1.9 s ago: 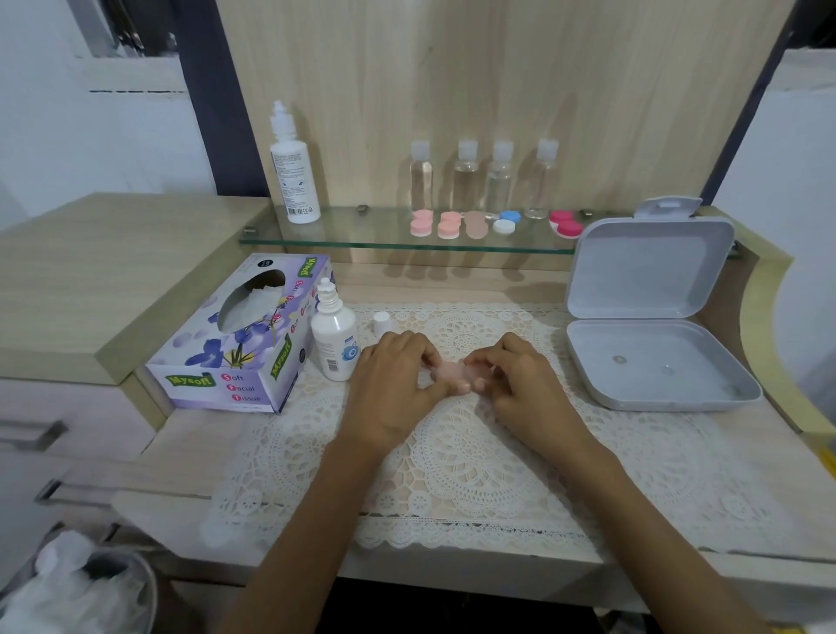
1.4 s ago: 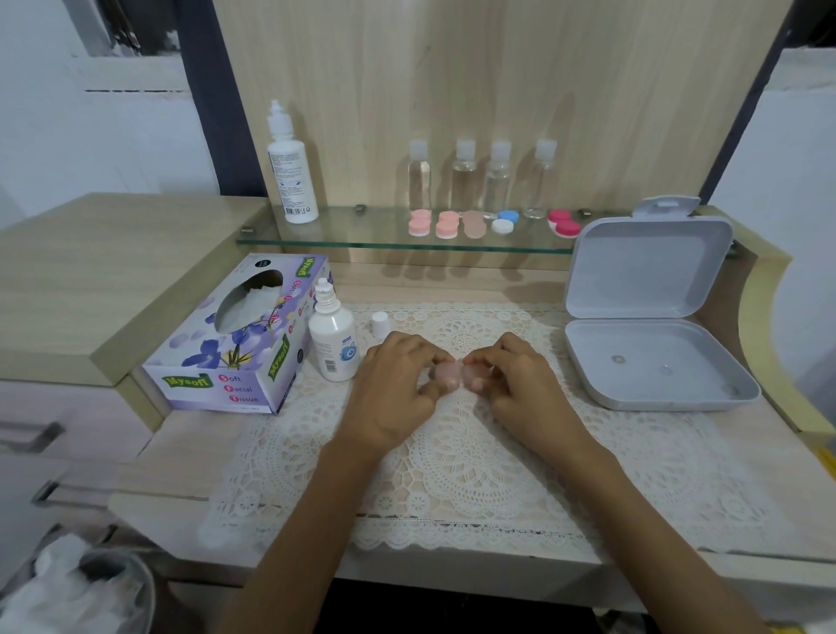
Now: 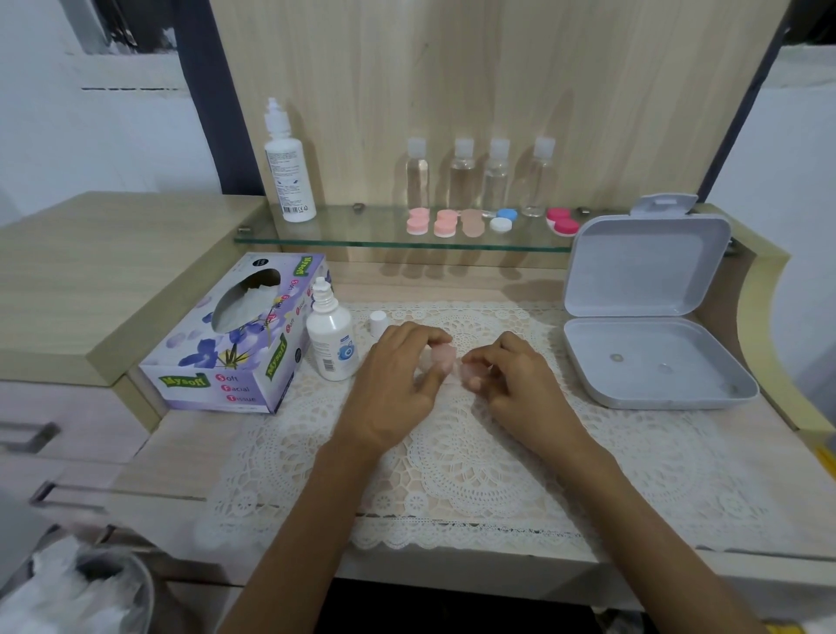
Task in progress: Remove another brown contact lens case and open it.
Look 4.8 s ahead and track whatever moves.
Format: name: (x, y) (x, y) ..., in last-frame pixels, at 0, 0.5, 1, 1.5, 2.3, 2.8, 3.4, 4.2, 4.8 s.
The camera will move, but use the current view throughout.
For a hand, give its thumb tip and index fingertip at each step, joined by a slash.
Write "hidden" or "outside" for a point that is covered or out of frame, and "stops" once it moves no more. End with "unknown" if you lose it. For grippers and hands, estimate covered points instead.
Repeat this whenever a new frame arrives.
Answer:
brown lens case cap: (443, 354) (423, 353) (424, 358) hidden hidden hidden hidden hidden hidden
left hand: (447, 358)/(448, 337) (419, 356)/(427, 335) (434, 357)/(444, 340) (454, 372)/(453, 355) stops
right hand: (474, 375)/(460, 359) (479, 373)/(461, 359) (477, 376)/(460, 359) (452, 376)/(459, 348) (459, 381)/(465, 364) (473, 381)/(458, 360) (458, 381)/(465, 350) (450, 380)/(457, 344) (491, 371)/(468, 340)

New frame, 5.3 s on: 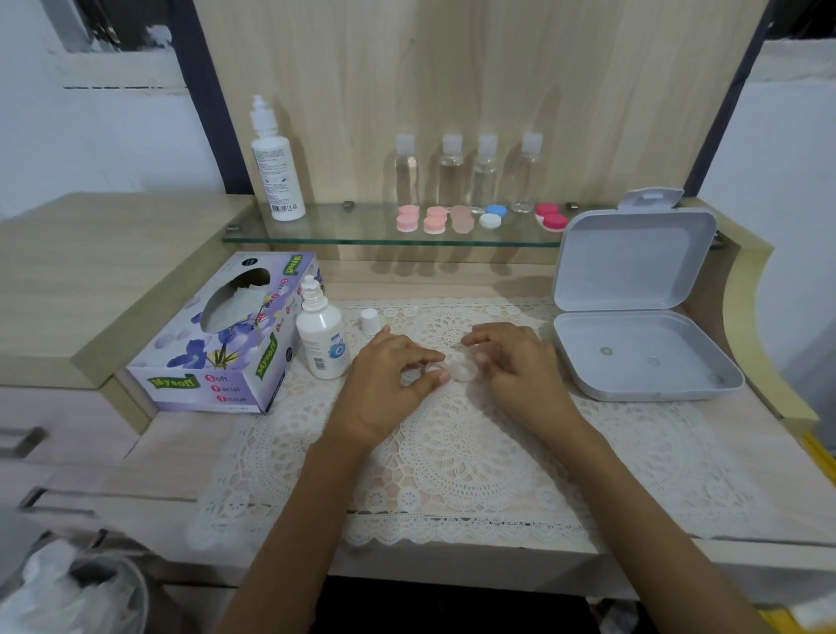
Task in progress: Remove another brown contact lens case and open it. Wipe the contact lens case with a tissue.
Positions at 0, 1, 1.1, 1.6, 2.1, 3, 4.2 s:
clear contact lens case base: (449, 371) (524, 326) (550, 324) (620, 335) (613, 342) (448, 366) (442, 374)
left hand: (449, 368)/(445, 350) (443, 364)/(430, 326) (443, 364)/(430, 326) (444, 365)/(430, 327) (443, 365)/(430, 327) (417, 357)/(432, 339) (238, 206)/(262, 189)
right hand: (480, 358)/(461, 342) (511, 325)/(519, 315) (541, 322)/(549, 312) (622, 347)/(630, 319) (622, 349)/(620, 332) (461, 366)/(464, 349) (452, 379)/(451, 358)

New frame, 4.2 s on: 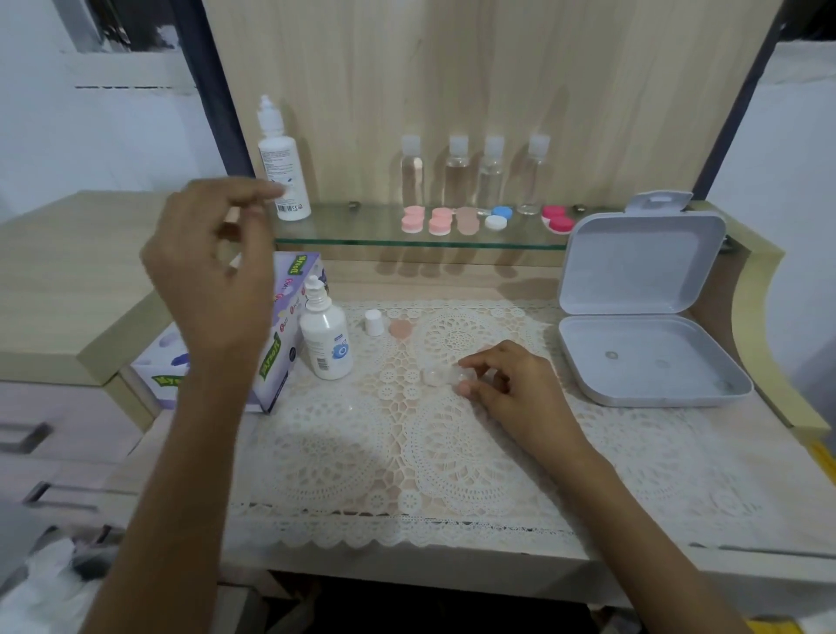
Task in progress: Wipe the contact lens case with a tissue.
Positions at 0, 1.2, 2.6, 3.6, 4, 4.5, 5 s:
white tissue: hidden (257, 300) (444, 370) (443, 363) (443, 361) (416, 363) (426, 378)
left hand: (243, 205)/(267, 188) (238, 285)/(245, 288) (427, 356)/(437, 355) (442, 384)/(436, 370) (444, 381)/(441, 373) (411, 352)/(416, 351) (434, 365)/(444, 366)

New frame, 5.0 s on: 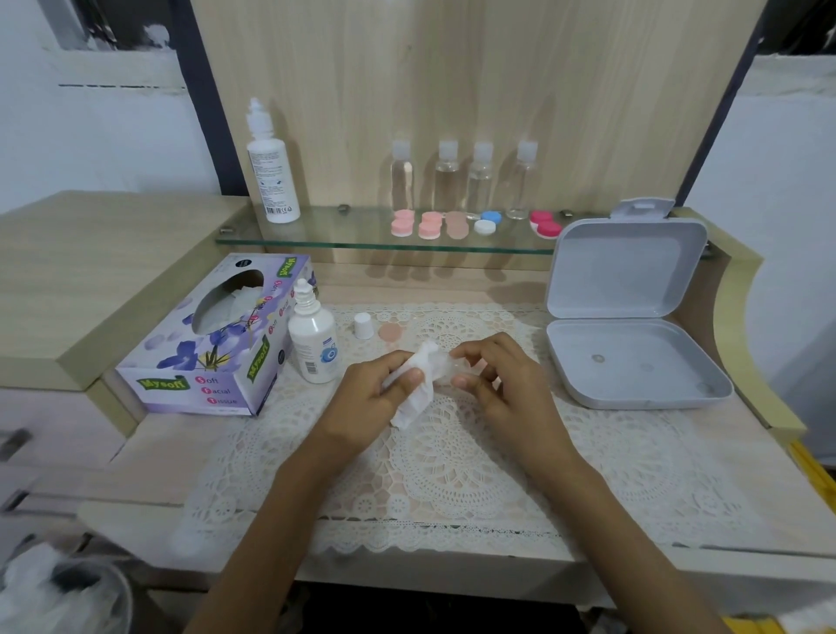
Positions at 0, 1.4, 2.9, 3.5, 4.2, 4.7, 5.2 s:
white tissue: (415, 382) (467, 381) (466, 383) (484, 368) (467, 374) (477, 371) (498, 368)
left hand: (423, 368)/(432, 369) (434, 382)/(435, 355) (437, 389)/(435, 362) (435, 389)/(434, 364) stops
right hand: (454, 372)/(449, 353) (481, 350)/(484, 359) (451, 383)/(448, 374) (467, 365)/(466, 368) (449, 373)/(451, 375) (447, 374)/(459, 383) (466, 354)/(471, 370)

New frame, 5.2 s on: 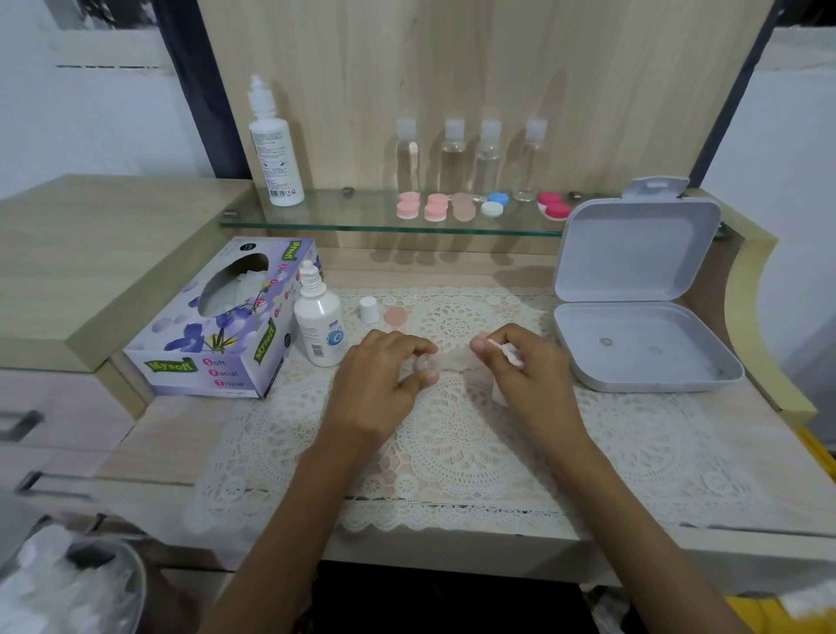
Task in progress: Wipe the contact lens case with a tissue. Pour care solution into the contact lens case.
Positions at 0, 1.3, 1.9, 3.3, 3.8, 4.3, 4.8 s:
clear contact lens case base: (443, 359) (174, 439) outside hidden outside (282, 374) (447, 364)
white tissue: (506, 350) (221, 460) outside outside hidden hidden hidden
left hand: (438, 368)/(435, 345) (167, 442)/(186, 420) outside outside (4, 553)/(4, 523) (245, 378)/(267, 357) (442, 375)/(442, 344)
right hand: (474, 337)/(478, 353) (200, 444)/(200, 426) (2, 610)/outside outside outside (314, 376)/(297, 365) (465, 372)/(463, 337)

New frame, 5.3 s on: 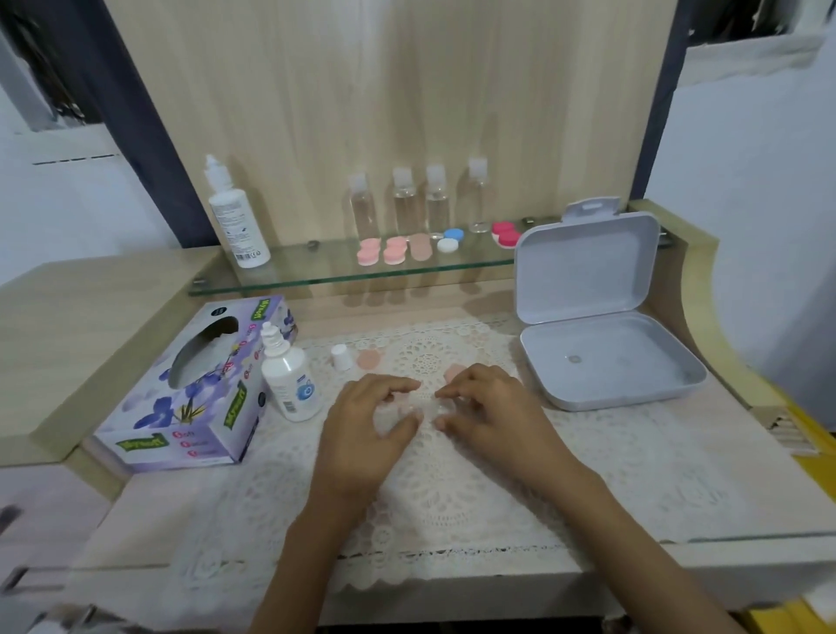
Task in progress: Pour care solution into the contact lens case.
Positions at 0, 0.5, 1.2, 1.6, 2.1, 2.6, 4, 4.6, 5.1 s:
small white solution bottle with blue label: (289, 379) (294, 372) (352, 404) (355, 405) (355, 399) (355, 399) (384, 390) (384, 392) (379, 397)
left hand: (416, 407)/(419, 382) (329, 374)/(291, 348) (352, 437)/(351, 388) (336, 456)/(343, 393) (328, 450)/(347, 386) (330, 449)/(344, 388) (359, 425)/(380, 377) (362, 424)/(378, 380) (370, 427)/(379, 373)

